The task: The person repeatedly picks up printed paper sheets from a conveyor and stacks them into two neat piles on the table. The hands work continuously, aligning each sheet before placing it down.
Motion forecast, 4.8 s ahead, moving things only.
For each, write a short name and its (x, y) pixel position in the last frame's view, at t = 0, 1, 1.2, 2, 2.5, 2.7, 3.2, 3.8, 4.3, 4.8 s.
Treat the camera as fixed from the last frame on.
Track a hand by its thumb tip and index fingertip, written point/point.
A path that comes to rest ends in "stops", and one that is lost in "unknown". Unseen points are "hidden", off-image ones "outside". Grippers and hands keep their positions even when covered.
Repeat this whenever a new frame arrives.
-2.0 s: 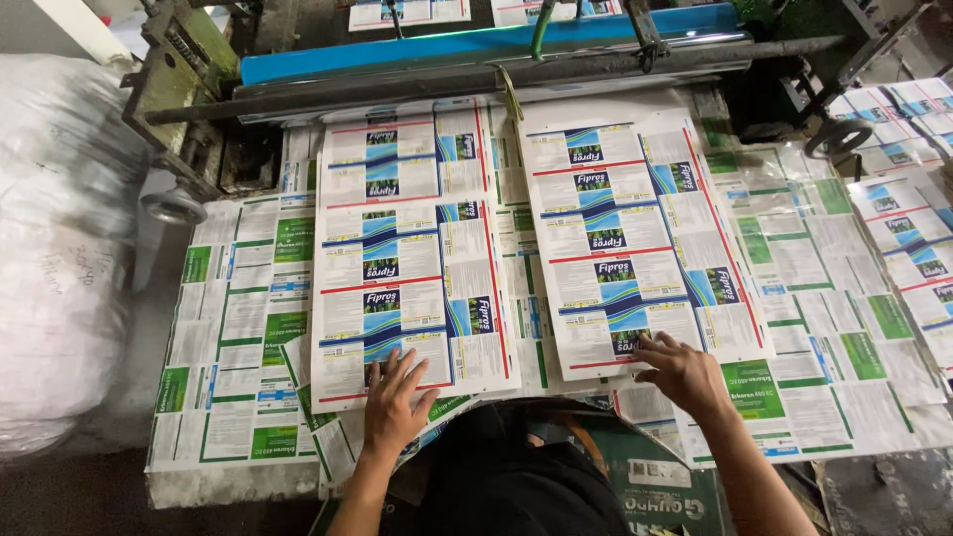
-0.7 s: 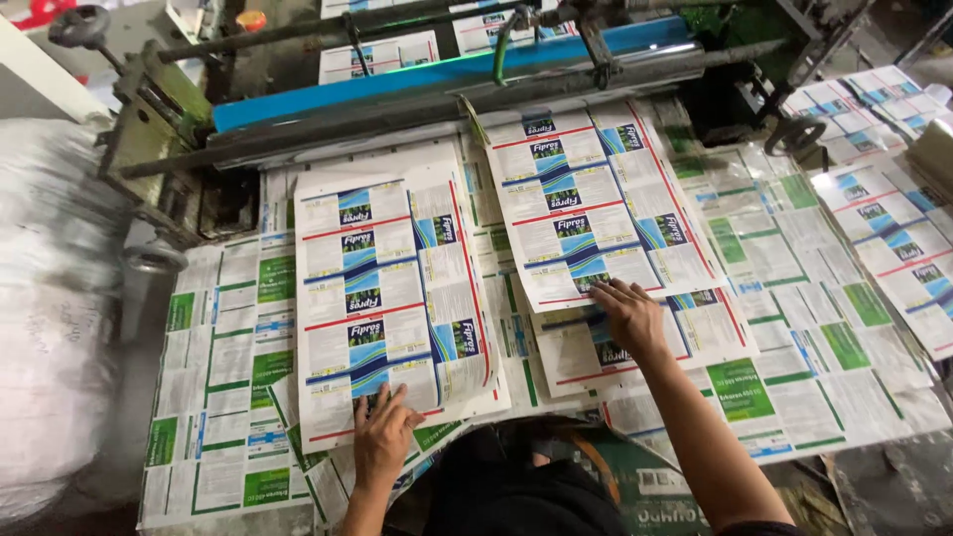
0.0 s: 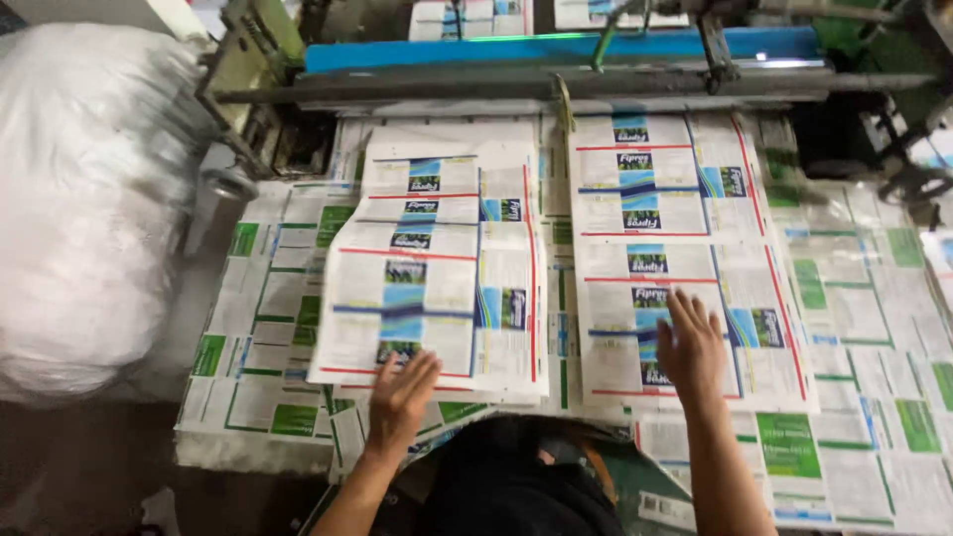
printed Fipros sheet: (685, 305) (685, 305) (685, 305) (717, 253) (698, 238) (698, 218) (690, 189) (657, 145) stops
printed Fipros sheet: (432, 268) (450, 186) (449, 176) (455, 129) (455, 129) hidden hidden hidden hidden hidden
printed Fipros sheet: hidden (440, 271) (440, 271) (440, 271) (440, 271) (440, 271) (440, 271) (443, 246) (445, 209) (446, 195)
left hand: (426, 368)/(436, 359) (436, 259)/(451, 247) (454, 283)/(449, 259) (439, 387)/(443, 368) (437, 384)/(433, 386) (442, 391)/(435, 388) (437, 393)/(434, 386) (436, 370)/(448, 358) (441, 306)/(450, 301) (434, 272)/(450, 258)
right hand: (666, 322)/(671, 292) (657, 423)/(674, 382) (659, 415)/(669, 376) (715, 361)/(697, 360) (681, 357)/(661, 344) (682, 333)/(663, 317) (669, 285)/(652, 268) (680, 323)/(684, 297) (677, 393)/(682, 368) (654, 418)/(659, 375)

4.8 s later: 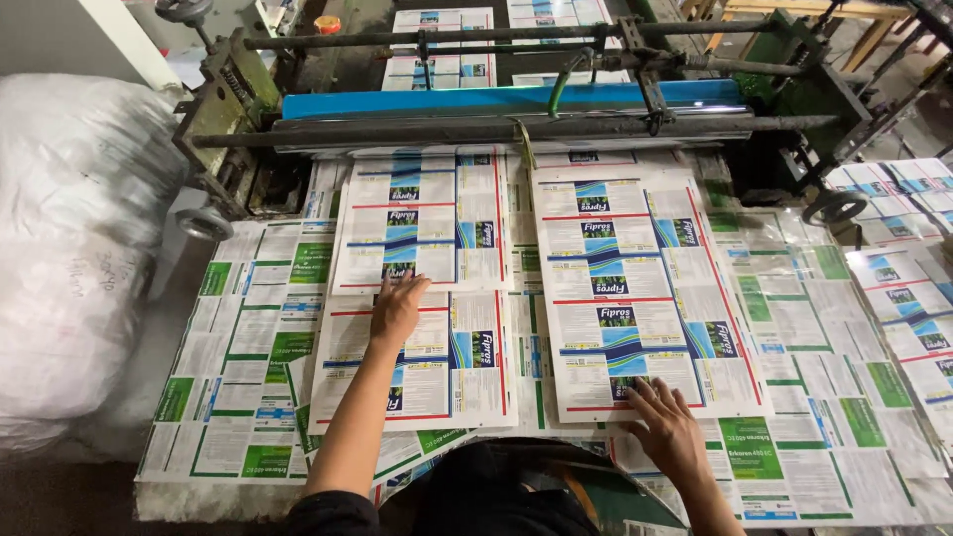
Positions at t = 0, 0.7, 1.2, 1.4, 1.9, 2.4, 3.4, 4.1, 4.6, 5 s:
printed Fipros sheet: (643, 286) (665, 252) (645, 246) (649, 224) (657, 206) (636, 170) (636, 170) hidden hidden hidden
printed Fipros sheet: hidden (658, 355) (658, 355) (658, 355) (658, 355) (658, 355) (658, 355) (655, 261) (668, 254) (642, 249)
printed Fipros sheet: (423, 216) (445, 153) (445, 153) (445, 153) hidden hidden hidden hidden hidden hidden
printed Fipros sheet: (417, 354) (417, 354) (417, 354) (417, 354) (417, 354) (431, 270) (419, 218) (439, 158) stops
left hand: (410, 293)/(426, 280) (437, 416)/(434, 390) (428, 415)/(426, 394) (428, 416)/(425, 395) (422, 413)/(425, 400) (401, 356)/(403, 356) (410, 290)/(422, 283) (430, 377)/(425, 353) (433, 409)/(432, 385) (428, 399)/(422, 400)
right hand: (625, 427)/(627, 385) (682, 340)/(671, 338) (645, 366)/(621, 360) (638, 340)/(617, 327) (619, 298)/(602, 281) (622, 310)/(618, 290) (625, 422)/(631, 381) (651, 385)/(647, 386) (688, 354)/(673, 353) (651, 370)/(626, 364)

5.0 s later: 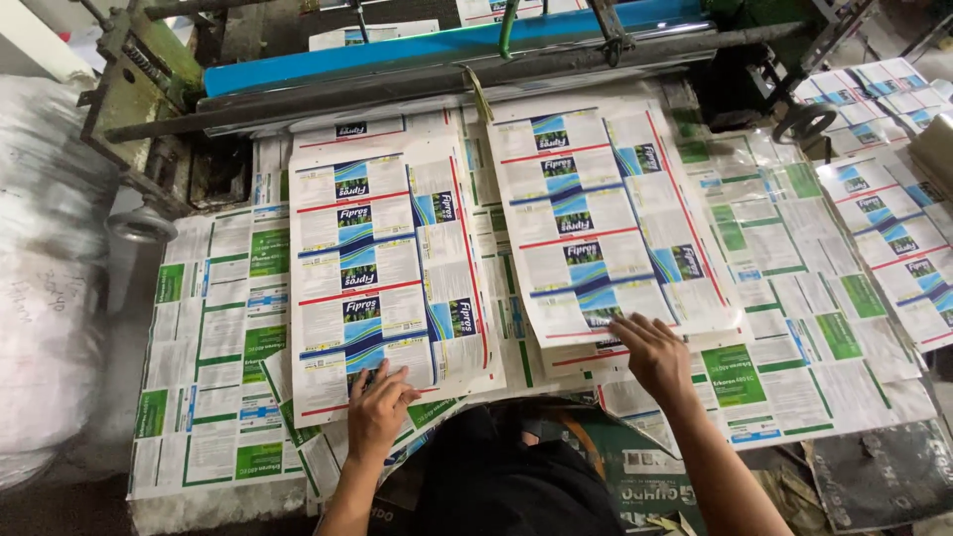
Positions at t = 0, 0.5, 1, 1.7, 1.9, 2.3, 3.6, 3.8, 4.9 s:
printed Fipros sheet: (608, 220) (610, 173) (577, 132) (577, 132) (577, 132) hidden hidden hidden hidden
printed Fipros sheet: (625, 357) (625, 357) (625, 357) (625, 357) (625, 357) (625, 357) (609, 218) (614, 207) (595, 145)
printed Fipros sheet: (387, 275) (387, 275) (384, 267) (389, 228) (385, 215) (387, 193) (382, 127) (382, 127) hidden
left hand: (415, 390)/(410, 391) (413, 394)/(409, 400) (376, 370)/(389, 363) (395, 329)/(411, 320) (393, 309)/(406, 297) (390, 276)/(405, 257) (431, 397)/(423, 372) (426, 390)/(420, 371) (402, 368)/(396, 370)
right hand: (634, 329)/(610, 326) (610, 261)/(590, 252) (605, 265)/(598, 242) (632, 341)/(633, 321) (631, 359)/(632, 334) (609, 384)/(615, 334) (641, 352)/(614, 339) (632, 335)/(607, 320) (610, 261)/(603, 232)

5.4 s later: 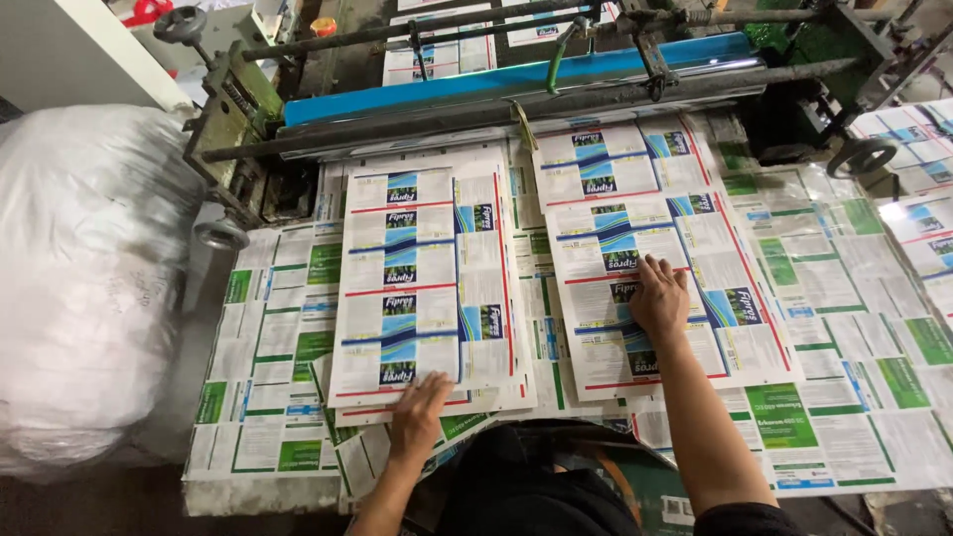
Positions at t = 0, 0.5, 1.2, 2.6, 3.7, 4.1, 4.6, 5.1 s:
printed Fipros sheet: (667, 286) (667, 286) (667, 286) (610, 204) (607, 145) (607, 145) (607, 145) hidden
printed Fipros sheet: hidden hidden hidden (637, 287) (637, 287) (637, 287) (637, 287) (683, 235)
printed Fipros sheet: (424, 275) (424, 227) (421, 193) hidden hidden hidden hidden hidden
printed Fipros sheet: hidden (397, 342) (397, 342) (397, 342) (424, 273) (425, 236) (419, 213) (440, 165)
left hand: (434, 390)/(445, 376) (433, 321)/(445, 308) (450, 325)/(451, 310) (449, 395)/(441, 397) (431, 377)/(439, 375) (442, 334)/(452, 329) (432, 282)/(442, 277) (454, 339)/(449, 321)
right hand: (644, 280)/(642, 258) (649, 293)/(643, 274) (647, 395)/(651, 358) (651, 326)/(633, 319) (636, 283)/(634, 263) (636, 295)/(638, 272) (647, 375)/(653, 349) (643, 383)/(642, 358)

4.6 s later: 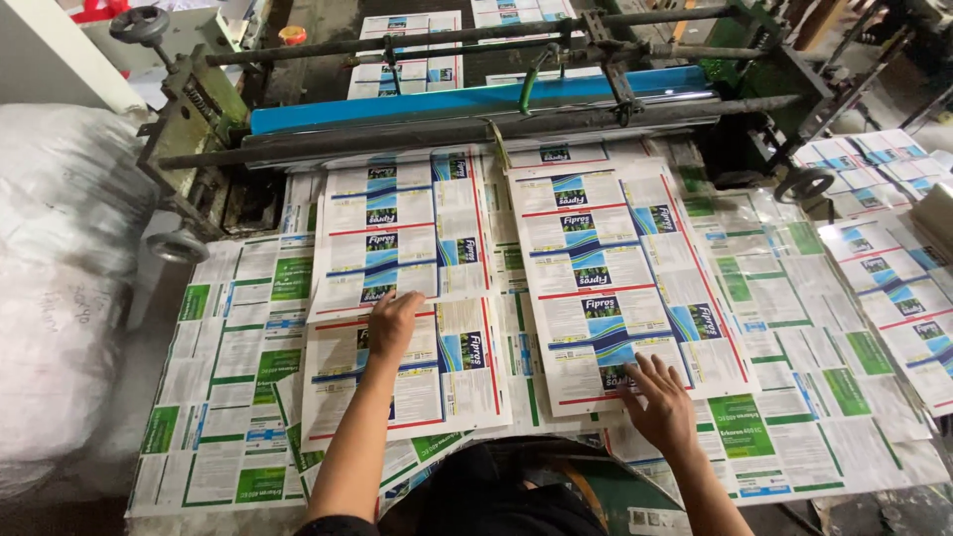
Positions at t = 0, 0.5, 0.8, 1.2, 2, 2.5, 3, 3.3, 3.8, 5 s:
printed Fipros sheet: (622, 280) (624, 271) (630, 250) (635, 265) (618, 213) (589, 178) (589, 178) (589, 178) hidden hidden
printed Fipros sheet: hidden hidden hidden hidden (648, 311) (648, 311) (648, 311) (648, 311) (648, 311) (602, 238)
printed Fipros sheet: (405, 231) (426, 183) (426, 183) (426, 183) hidden hidden hidden hidden hidden hidden
printed Fipros sheet: (405, 366) (405, 366) (405, 366) (405, 366) (405, 366) (403, 295) (406, 266) (405, 241) (405, 217) (405, 217)
left hand: (409, 299)/(420, 294) (431, 358)/(426, 339) (437, 428)/(430, 394) (437, 421)/(435, 400) (435, 423)/(429, 412) (388, 393)/(393, 387) (401, 377)/(415, 368) (406, 327)/(417, 322) (426, 312)/(427, 305) (426, 412)/(421, 411)
right hand: (622, 389)/(627, 364) (619, 398)/(617, 372) (639, 370)/(626, 366) (652, 382)/(634, 374) (613, 309)/(598, 295) (617, 302)/(614, 281) (621, 330)/(619, 310) (625, 370)/(624, 354) (609, 410)/(614, 370) (626, 351)/(613, 347)

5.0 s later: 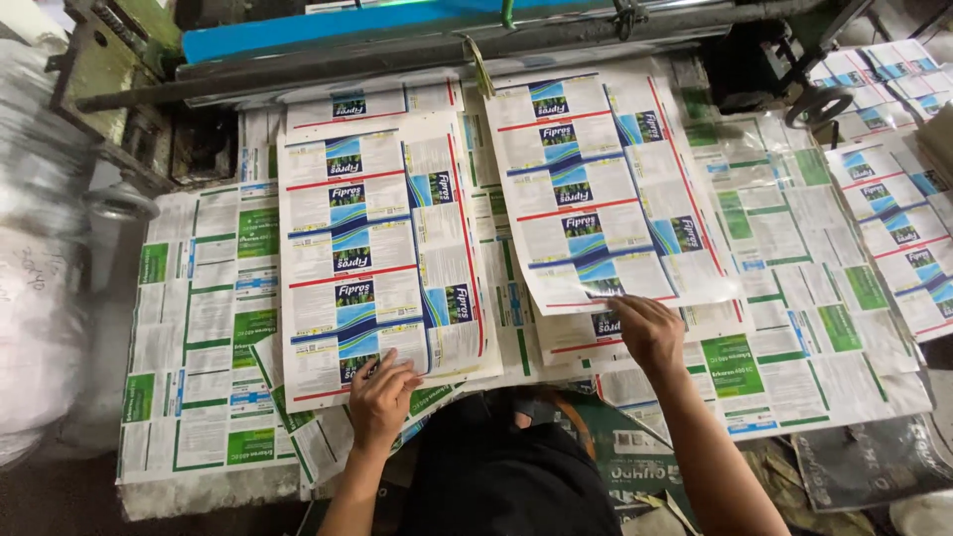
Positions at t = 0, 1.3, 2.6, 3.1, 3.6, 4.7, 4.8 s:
printed Fipros sheet: (608, 191) (585, 116) hidden hidden hidden hidden hidden
printed Fipros sheet: (637, 328) (637, 328) (626, 217) (617, 202) (607, 173) (589, 108) (589, 108)
printed Fipros sheet: (380, 261) (382, 227) (375, 126) (375, 126) hidden hidden hidden
printed Fipros sheet: hidden (389, 272) (389, 272) (389, 272) (389, 272) (382, 215) (380, 205)
left hand: (418, 376)/(413, 375) (404, 341)/(413, 339) (442, 390)/(427, 362) (424, 382)/(423, 365) (422, 376)/(415, 378) (399, 336)/(412, 328) (396, 322)/(411, 314)
right hand: (625, 304)/(611, 301) (638, 314)/(640, 302) (641, 320)/(633, 321) (632, 331)/(606, 327) (612, 276)/(595, 266) (613, 296)/(615, 275) (618, 306)/(620, 285)

